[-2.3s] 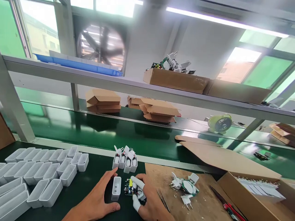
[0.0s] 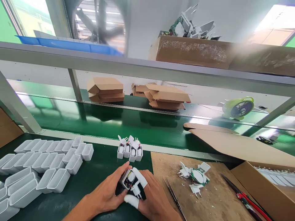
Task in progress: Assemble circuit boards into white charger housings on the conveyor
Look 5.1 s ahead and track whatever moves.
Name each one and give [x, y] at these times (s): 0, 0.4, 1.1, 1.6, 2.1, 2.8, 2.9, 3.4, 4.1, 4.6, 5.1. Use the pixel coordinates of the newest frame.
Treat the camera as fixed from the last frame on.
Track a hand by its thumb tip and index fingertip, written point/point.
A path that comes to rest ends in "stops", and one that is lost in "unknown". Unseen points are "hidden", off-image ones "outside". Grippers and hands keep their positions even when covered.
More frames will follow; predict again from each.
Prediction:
white charger housing: [126, 179] [125, 175] [130, 173] [127, 175] [127, 174] [128, 174] [128, 173] [129, 174] [128, 180] [130, 176] [132, 180]
circuit board with white plug cap: [131, 179] [125, 172] [130, 168] [128, 169] [127, 170] [128, 170] [128, 169] [129, 169] [128, 175] [130, 171] [130, 171]
left hand: [124, 188]/[128, 163] [124, 178]/[127, 160] [123, 171]/[127, 167] [120, 168]/[124, 162] [111, 161]/[114, 157] [113, 165]/[116, 159] [114, 165]/[116, 160] [113, 165]/[115, 160] [126, 191]/[129, 166] [127, 192]/[123, 160] [126, 187]/[123, 167]
right hand: [134, 191]/[130, 175] [134, 184]/[125, 174] [140, 182]/[132, 180] [135, 180]/[126, 172] [133, 180]/[125, 175] [132, 178]/[124, 172] [132, 178]/[124, 172] [135, 179]/[125, 172] [135, 188]/[128, 176] [140, 188]/[129, 183] [137, 174]/[129, 175]

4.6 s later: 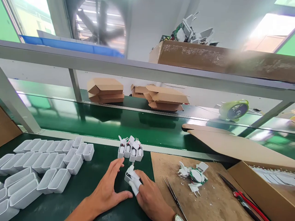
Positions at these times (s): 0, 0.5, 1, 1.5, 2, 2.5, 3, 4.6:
white charger housing: [130, 177] [133, 182] [131, 177] [130, 175] [128, 188] [115, 152] [123, 131] [101, 129]
bunch of white chargers: [130, 150] [130, 150] [130, 150] [130, 150] [130, 150] [132, 152] [136, 131] [113, 129]
white charger housing: [89, 152] [89, 152] [89, 152] [89, 152] [89, 152] [89, 152] [89, 152] [113, 168]
left hand: [127, 193]/[123, 161] [127, 187]/[125, 167] [130, 191]/[123, 165] [127, 187]/[120, 161] [130, 192]/[126, 162] [118, 156]/[112, 139] [125, 135]/[120, 126] [115, 175]/[113, 175]
right hand: [140, 189]/[130, 184] [138, 174]/[129, 175] [136, 177]/[132, 173] [142, 187]/[130, 175] [137, 201]/[128, 173] [141, 164]/[142, 151] [141, 140]/[142, 131] [189, 168]/[187, 167]

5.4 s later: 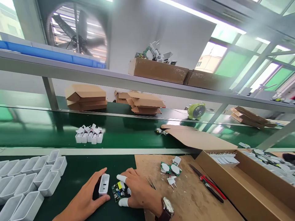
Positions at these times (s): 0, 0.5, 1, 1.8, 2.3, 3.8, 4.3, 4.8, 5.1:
white charger housing: [104, 184] [106, 184] [105, 187] [108, 183] [109, 184] hidden [115, 187] [113, 186] [112, 186]
circuit board with white plug cap: [119, 190] [123, 177] [124, 172] [116, 182] [116, 182] hidden [113, 182] [111, 178] [112, 178]
circuit board with white plug cap: [159, 131] [159, 131] [159, 131] [159, 131] [159, 131] [138, 133] [165, 164] stops
left hand: [105, 192]/[107, 169] [105, 193]/[106, 166] [108, 202]/[108, 167] [105, 188]/[113, 171] [107, 187]/[113, 172] unknown
right hand: [122, 205]/[117, 183] [127, 187]/[123, 169] [128, 180]/[129, 164] [124, 192]/[119, 172] [125, 193]/[119, 170] [142, 131]/[143, 130] [174, 164]/[171, 158] [116, 190]/[109, 181] [118, 190]/[109, 181]

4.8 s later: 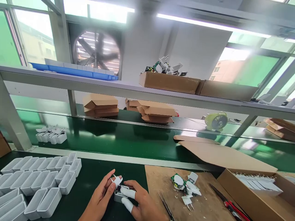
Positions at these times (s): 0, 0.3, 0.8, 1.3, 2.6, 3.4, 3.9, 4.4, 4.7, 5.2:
white charger housing: [121, 195] [119, 195] [122, 192] [121, 191] [122, 193] [124, 186] [127, 183] [124, 190] [123, 186] [124, 192]
circuit board with white plug cap: [119, 187] [120, 187] [121, 185] [120, 186] hidden [124, 181] [127, 178] [125, 181] [124, 183] [122, 187]
left hand: [114, 181]/[115, 169] [117, 182]/[119, 172] [120, 185]/[124, 172] [107, 174]/[109, 166] [126, 206]/[119, 175] [122, 195]/[113, 169] [124, 199]/[116, 171] [123, 198]/[117, 176] [120, 195]/[118, 172] [117, 199]/[125, 181]
right hand: [124, 201]/[116, 190] [125, 201]/[117, 190] [127, 200]/[117, 189] [126, 197]/[116, 190] [128, 186]/[123, 189] [134, 193]/[125, 179] [136, 191]/[127, 178] [127, 185]/[121, 187] [127, 186]/[124, 183] [127, 201]/[127, 187]

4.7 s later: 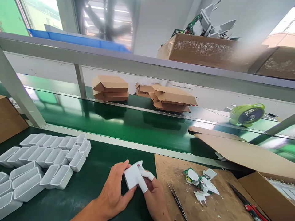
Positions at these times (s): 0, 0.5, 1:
left hand: [130, 184]/[128, 162] [126, 186]/[136, 171] [129, 179]/[131, 166]
right hand: [137, 177]/[134, 172] [136, 190]/[137, 177] [135, 190]/[136, 173]

